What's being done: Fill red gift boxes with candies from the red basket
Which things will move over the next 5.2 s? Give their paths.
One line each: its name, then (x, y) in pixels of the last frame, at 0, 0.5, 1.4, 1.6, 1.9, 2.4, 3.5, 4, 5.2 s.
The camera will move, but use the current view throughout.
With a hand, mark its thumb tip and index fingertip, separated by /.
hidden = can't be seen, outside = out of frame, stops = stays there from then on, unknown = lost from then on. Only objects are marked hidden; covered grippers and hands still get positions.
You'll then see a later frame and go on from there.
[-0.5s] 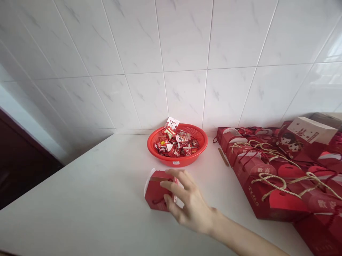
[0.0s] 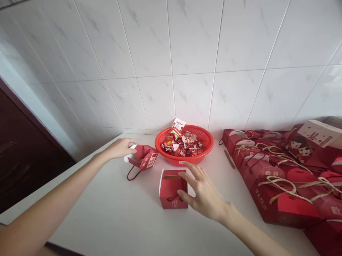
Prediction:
small red gift box with cord handles: (174, 189) (174, 187) (201, 182) (201, 182) (202, 184) (194, 181) (192, 177) stops
small red gift box with cord handles: (142, 156) (146, 149) stops
left hand: (137, 146)/(137, 143) (169, 177)/(167, 179) (193, 166)/(192, 166) (194, 184)/(190, 168) (193, 193)/(190, 173) (183, 188)/(187, 170) (185, 158)/(187, 151) (194, 139)/(192, 132) (189, 136)/(190, 133)
right hand: (181, 189)/(178, 177) (182, 189)/(180, 180) (212, 181)/(205, 182) (213, 191)/(220, 194) (221, 200)/(206, 172) (208, 196)/(198, 162) (193, 136)/(193, 137) (189, 141)/(191, 133) (192, 133)/(190, 134)

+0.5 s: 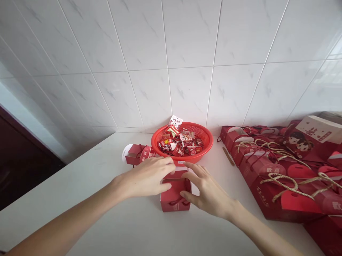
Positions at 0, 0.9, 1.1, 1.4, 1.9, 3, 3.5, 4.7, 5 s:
small red gift box with cord handles: (175, 192) (204, 185) (203, 185) (204, 187) (196, 184) (194, 180) stops
left hand: (168, 181)/(166, 182) (194, 167)/(192, 166) (195, 186)/(190, 168) (195, 197)/(190, 173) (184, 191)/(187, 171) (184, 157)/(185, 150) (192, 138)/(191, 130) (187, 134)/(188, 131) (183, 135)/(188, 132)
right hand: (183, 192)/(181, 183) (214, 182)/(207, 184) (216, 193)/(224, 196) (224, 202)/(207, 172) (211, 197)/(197, 162) (192, 134)/(191, 135) (188, 140)/(189, 131) (190, 131)/(188, 132) (193, 129)/(195, 133)

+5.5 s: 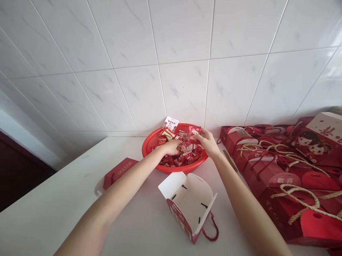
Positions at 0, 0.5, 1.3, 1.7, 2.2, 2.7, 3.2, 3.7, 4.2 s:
small handful of red wrapped candies: hidden hidden hidden hidden hidden hidden hidden (174, 138) (173, 161)
left hand: (177, 154)/(183, 146) (182, 137)/(184, 131) (185, 141)/(189, 141) (178, 156)/(184, 153) (182, 151)/(181, 148) (184, 146)/(185, 144) (185, 149)/(185, 148) (190, 141)/(187, 129) (184, 146)/(186, 146)
right hand: (191, 133)/(194, 132) (192, 132)/(193, 135) (193, 135)/(197, 126) (192, 135)/(194, 132) (194, 134)/(195, 131) (197, 131)/(199, 130) (196, 131)/(197, 130) (191, 129)/(188, 129) (195, 134)/(193, 130)

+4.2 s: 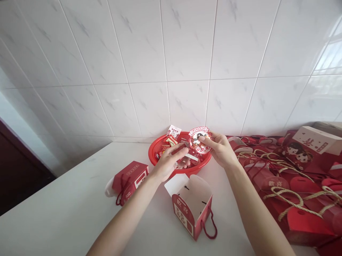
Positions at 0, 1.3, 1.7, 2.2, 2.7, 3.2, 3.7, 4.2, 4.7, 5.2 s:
small red gift box with cord handles: (191, 206) (194, 210) (194, 213) (197, 216) (188, 205) (187, 205) (185, 206) (186, 208) stops
bunch of red and white wrapped candies: (200, 140) (191, 169) (192, 203) (197, 219) (197, 219) hidden hidden hidden hidden hidden
small handful of red wrapped candies: (181, 161) (193, 204) hidden hidden hidden hidden hidden hidden hidden hidden
left hand: (190, 148)/(191, 149) (180, 202)/(180, 190) (178, 210)/(184, 189) (180, 219)/(185, 192) (179, 201)/(167, 200) (194, 207)/(187, 202) (181, 200)/(178, 188) (181, 204)/(185, 198) (186, 212)/(182, 199) (192, 215)/(186, 198)
right hand: (200, 138)/(197, 135) (190, 172)/(187, 172) (193, 196)/(181, 192) (203, 187)/(195, 188) (204, 192)/(205, 179) (191, 195)/(197, 184) (201, 191)/(197, 189) (204, 187)/(207, 186) (207, 220)/(211, 215) (207, 202)/(211, 207)

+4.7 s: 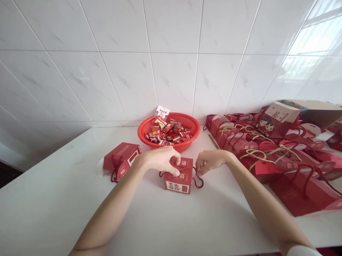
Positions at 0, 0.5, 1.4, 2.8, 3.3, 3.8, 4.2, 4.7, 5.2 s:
small red gift box with cord handles: (179, 176) (180, 177) (190, 168) hidden (341, 181) hidden hidden hidden hidden
small red gift box with cord handles: (121, 159) (121, 159) (121, 159) (121, 159) (121, 159) (121, 159) (121, 161) (121, 162) (177, 175)
left hand: (179, 176)/(175, 168) (185, 176)/(178, 167) (195, 151)/(196, 134) (186, 143)/(188, 131) (187, 150)/(193, 137) (173, 139)/(179, 131) (85, 109)/(75, 98) (101, 110)/(99, 106) (163, 144)/(167, 148)
right hand: (196, 179)/(199, 177) (198, 164)/(200, 168) (184, 149)/(193, 152) unknown

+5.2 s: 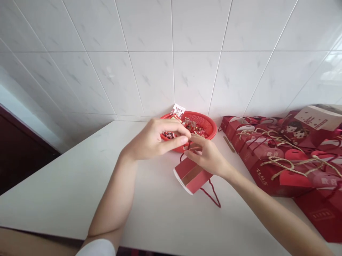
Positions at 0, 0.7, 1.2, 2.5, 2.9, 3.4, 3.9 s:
small red gift box with cord handles: (193, 173) (202, 178) (204, 177) (192, 172) (198, 160) (194, 167) (194, 167)
left hand: (187, 140)/(190, 144) (194, 168)/(191, 168) unknown
right hand: (186, 152)/(177, 141) (201, 151)/(192, 141) (203, 161)/(204, 166) (212, 174)/(209, 164) (199, 134)/(199, 134) (197, 142)/(195, 140) (195, 132)/(196, 133)

